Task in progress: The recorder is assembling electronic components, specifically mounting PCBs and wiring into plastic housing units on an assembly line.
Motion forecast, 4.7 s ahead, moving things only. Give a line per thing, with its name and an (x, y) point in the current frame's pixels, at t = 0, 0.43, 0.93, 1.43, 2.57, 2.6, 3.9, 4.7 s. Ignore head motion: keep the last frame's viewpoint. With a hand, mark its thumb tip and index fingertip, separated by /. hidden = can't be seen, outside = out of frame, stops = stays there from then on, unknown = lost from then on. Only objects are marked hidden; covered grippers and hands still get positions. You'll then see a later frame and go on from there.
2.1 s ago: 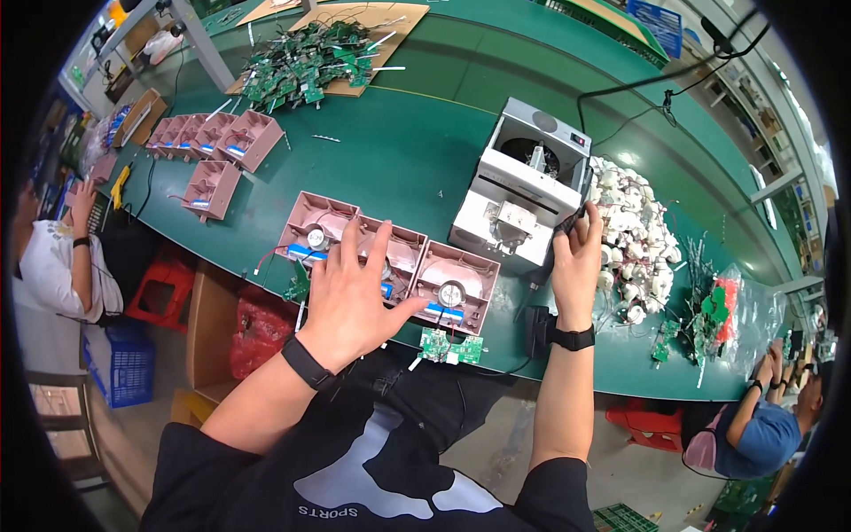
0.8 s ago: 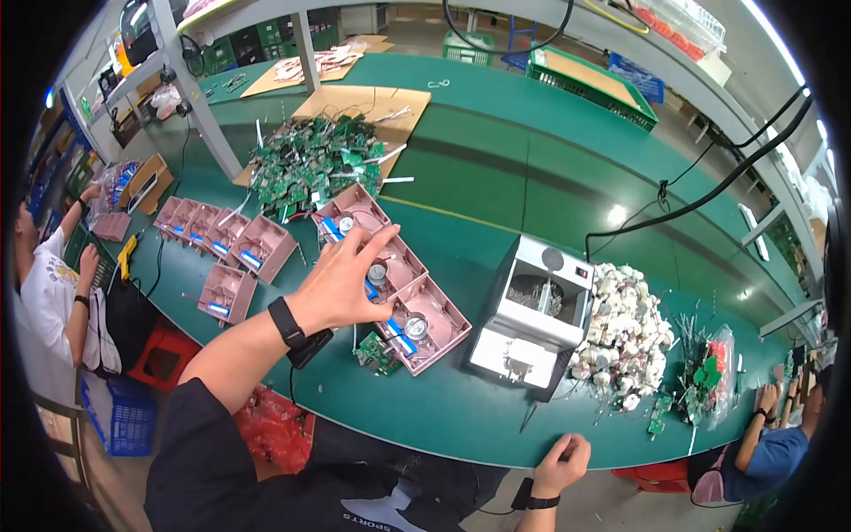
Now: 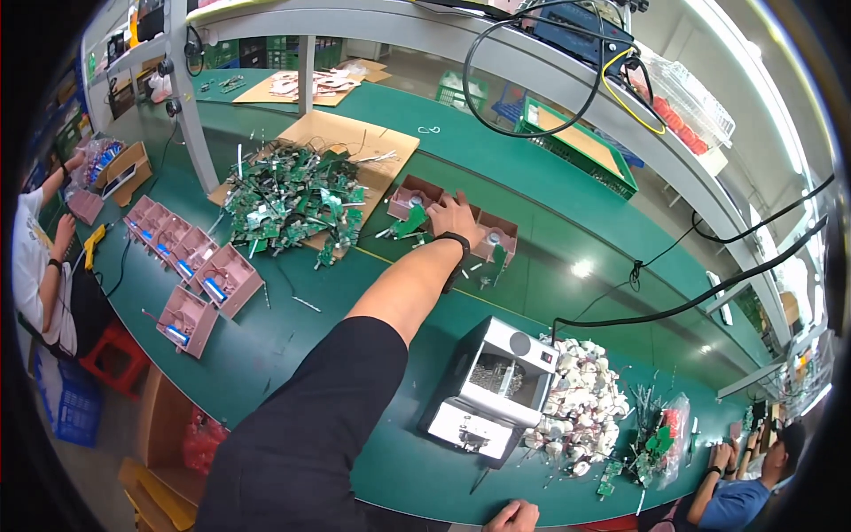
row of three pink housings with motors and boards: (455, 218) (574, 297) stops
pink housing with blue battery: (186, 322) (186, 322) (186, 322) hidden hidden hidden (196, 319) (267, 355)
left hand: (484, 232)/(460, 192) (415, 235)/(411, 220) (356, 197)/(356, 199) (353, 207)/(360, 198) (386, 244)/(400, 237) (375, 245)/(388, 240) (171, 305)/(168, 302) (216, 268)/(211, 267)
right hand: (516, 502)/(514, 507) (517, 502)/(513, 508) (520, 496)/(514, 504) (519, 497)/(513, 506) (513, 506)/(510, 508) (513, 504)/(510, 506) (449, 501)/(450, 502) (280, 374)/(312, 353)

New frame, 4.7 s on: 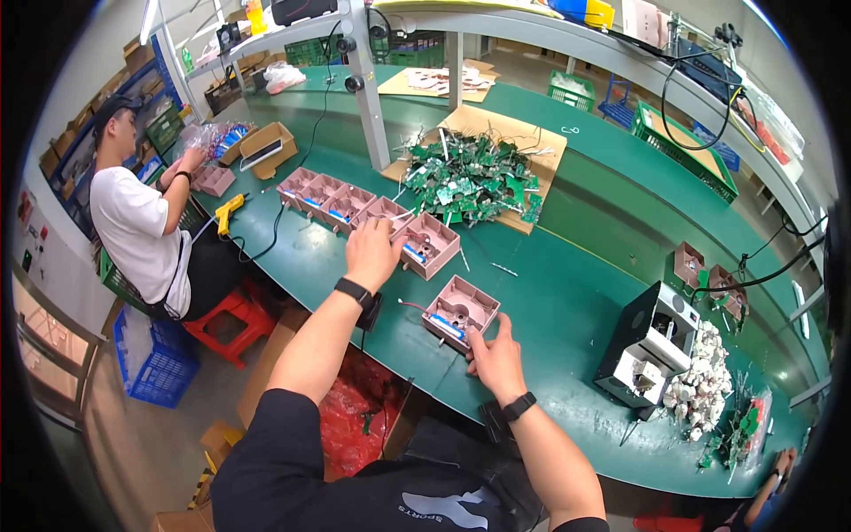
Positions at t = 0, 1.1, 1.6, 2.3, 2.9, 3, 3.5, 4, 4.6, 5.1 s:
pink housing with blue battery: (461, 314) (524, 371) (575, 417) (582, 407) stops
pink housing with blue battery: (428, 245) (481, 333) (531, 388) (540, 383) stops
pink housing with blue battery: (383, 218) (431, 299) (477, 358) stops
green circuit board with knob and wire: hidden hidden hidden hidden hidden hidden hidden (558, 267) (545, 308) (545, 308)
green circuit board with knob and wire: hidden hidden hidden hidden hidden (434, 153) (503, 192) (553, 272) (539, 315) (539, 315)
left hand: (407, 234)/(397, 233) (448, 332)/(446, 324) (496, 395)/(492, 383) (440, 214)/(432, 204) (449, 192)/(434, 176) (444, 171)/(430, 160) (505, 180)/(499, 169) (562, 270)/(555, 255) (438, 251)/(449, 230) (496, 232)/(499, 207)
right hand: (471, 332)/(496, 316) (538, 390)/(556, 368) (590, 435)/(600, 427) (602, 451)/(610, 447) (596, 464)/(605, 458) (595, 464)/(604, 457) (583, 464)/(591, 460) (578, 468)/(588, 464) (573, 470)/(583, 466) (570, 458)/(582, 452)

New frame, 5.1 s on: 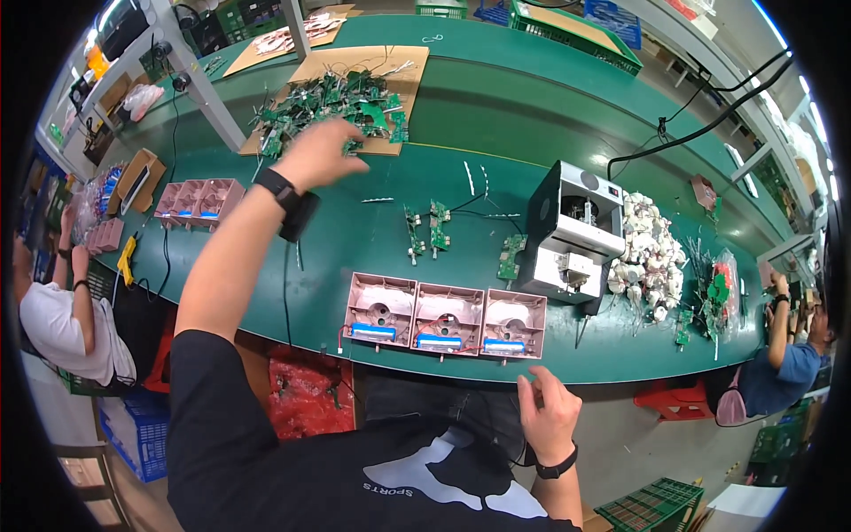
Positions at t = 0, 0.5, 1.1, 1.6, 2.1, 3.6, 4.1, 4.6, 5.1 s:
pink housing with blue battery: (513, 325) (513, 325) (513, 325) (513, 325) (519, 329) (524, 325) (530, 333) (545, 347) (533, 363)
green circuit board with knob and wire: (440, 229) (383, 170) (534, 359) (610, 392) (558, 425) (552, 438) (542, 419) (531, 425) (567, 432)
left hand: (359, 166)/(356, 140) (375, 193)/(379, 163) (489, 351)/(523, 337) (503, 335)/(516, 270) (492, 359)/(535, 300) (488, 358)/(533, 310) (494, 371)/(535, 330) (503, 383)/(542, 368) (489, 395)/(529, 390)
right hand: (523, 380)/(533, 371) (530, 387)/(539, 379) (528, 363)/(540, 336) (604, 403)/(607, 383) (556, 427)/(566, 409) (538, 444)/(560, 421) (528, 430)/(549, 404) (515, 430)/(532, 409) (557, 371)/(574, 346)

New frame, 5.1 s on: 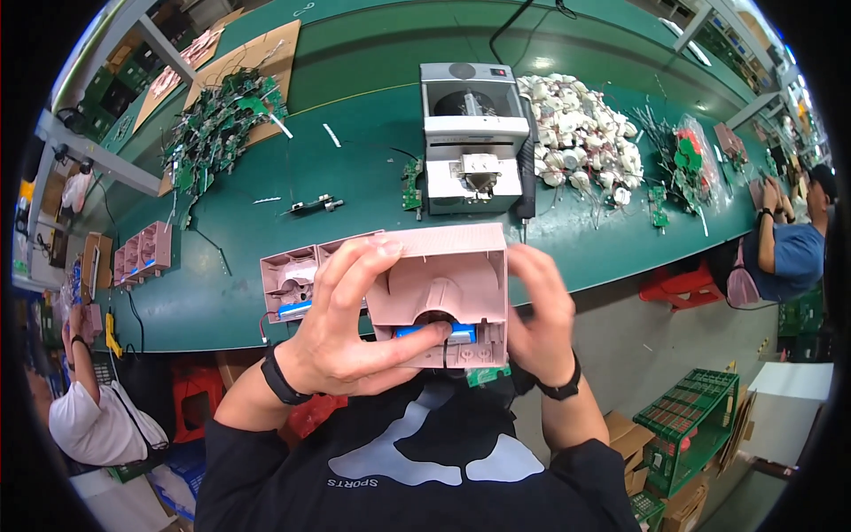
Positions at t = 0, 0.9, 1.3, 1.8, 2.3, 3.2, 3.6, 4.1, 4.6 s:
pink housing with blue battery: (439, 295) (449, 259) (438, 258) stops
pink housing with blue battery: (342, 263) (342, 263) (342, 263) (342, 263) (342, 263) (370, 274) (364, 275) (351, 267) (346, 267)
green circuit board with knob and wire: (487, 376) (450, 318) stops
green circuit board with knob and wire: (412, 185) (412, 185) (412, 185) (404, 166) (391, 280) (473, 372) (459, 365) (355, 403) (339, 396)
left hand: (408, 343)/(439, 329) (432, 309)/(441, 280) (423, 281)/(425, 244) (393, 181)/(384, 180) (348, 296)/(363, 283) (361, 309)/(362, 235) (357, 315)/(350, 245) (350, 322)/(341, 278) (340, 314)/(332, 275)
right hand: (496, 294)/(500, 260) (460, 341)/(458, 332) (522, 351)/(526, 345) (496, 351)/(499, 338) (436, 289)/(421, 248) (453, 370)/(477, 323) (452, 359)/(459, 317) (392, 390)/(365, 363) (373, 391)/(349, 355)

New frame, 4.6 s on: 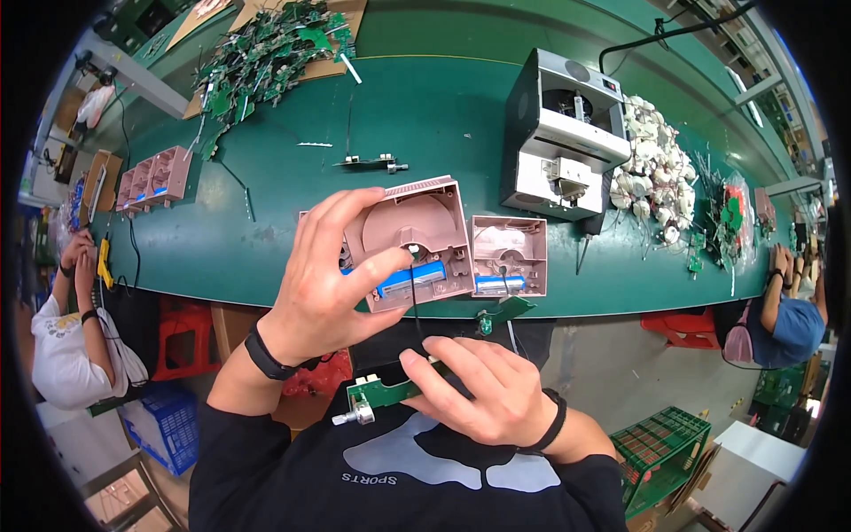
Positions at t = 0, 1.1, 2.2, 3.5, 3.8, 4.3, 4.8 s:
pink housing with blue battery: (411, 245) (382, 265) (425, 241) (428, 248) stops
pink housing with blue battery: (328, 243) (328, 243) (328, 243) (328, 243) (328, 243) (347, 249) (334, 249)
green circuit board with knob and wire: (386, 394) (369, 371) (412, 308) (406, 313) stops
green circuit board with knob and wire: (372, 164) (372, 164) (372, 164) (397, 241) (404, 344) (461, 392) (446, 350)
left hand: (390, 295)/(400, 255) (356, 327)/(378, 301) (397, 288)/(414, 259) (352, 236)/(352, 220) (378, 352)/(390, 328) (328, 290)/(318, 203) (309, 284)/(278, 210)
right hand: (416, 387)/(410, 352) (418, 341)/(413, 319) (426, 320)/(430, 315) (476, 325)/(492, 295) (421, 348)/(408, 323) (451, 406)/(445, 398) (444, 365)/(431, 376)

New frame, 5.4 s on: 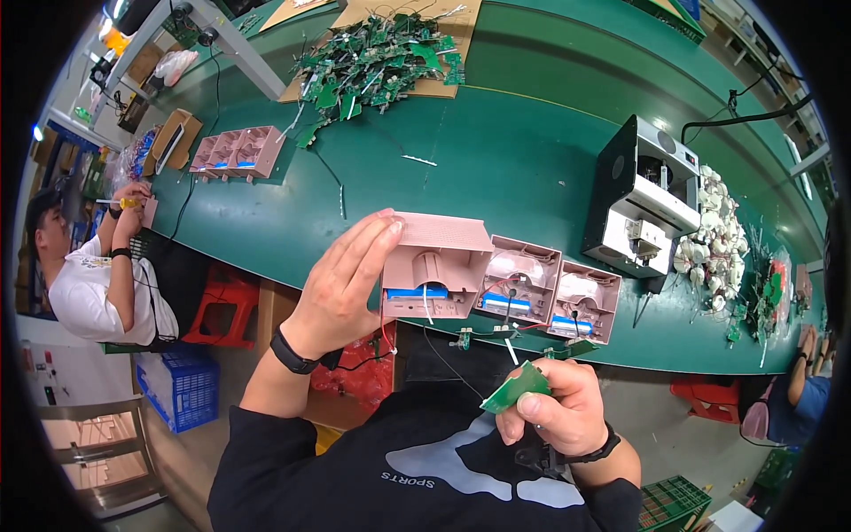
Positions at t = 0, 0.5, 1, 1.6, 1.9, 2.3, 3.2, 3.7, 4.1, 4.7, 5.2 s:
pink housing with blue battery: (433, 266) (432, 263) (430, 265) (433, 280) (432, 287) (422, 291) (439, 257) (446, 259) (445, 261) (444, 258) (448, 248)
green circuit board with knob and wire: (516, 388) (515, 397) (499, 383) (482, 368) (457, 362) (434, 381) (442, 305) (434, 303) (417, 314) (430, 307) (430, 307)
left hand: (391, 290)/(400, 225) (387, 286)/(398, 220) (383, 286)/(395, 223) (406, 310)/(385, 223) (416, 333)/(367, 222) (415, 351)/(369, 235) (422, 327)/(428, 315) (411, 300)/(433, 272) (407, 299)/(437, 276) (404, 291)/(440, 275) (405, 286)/(444, 267)

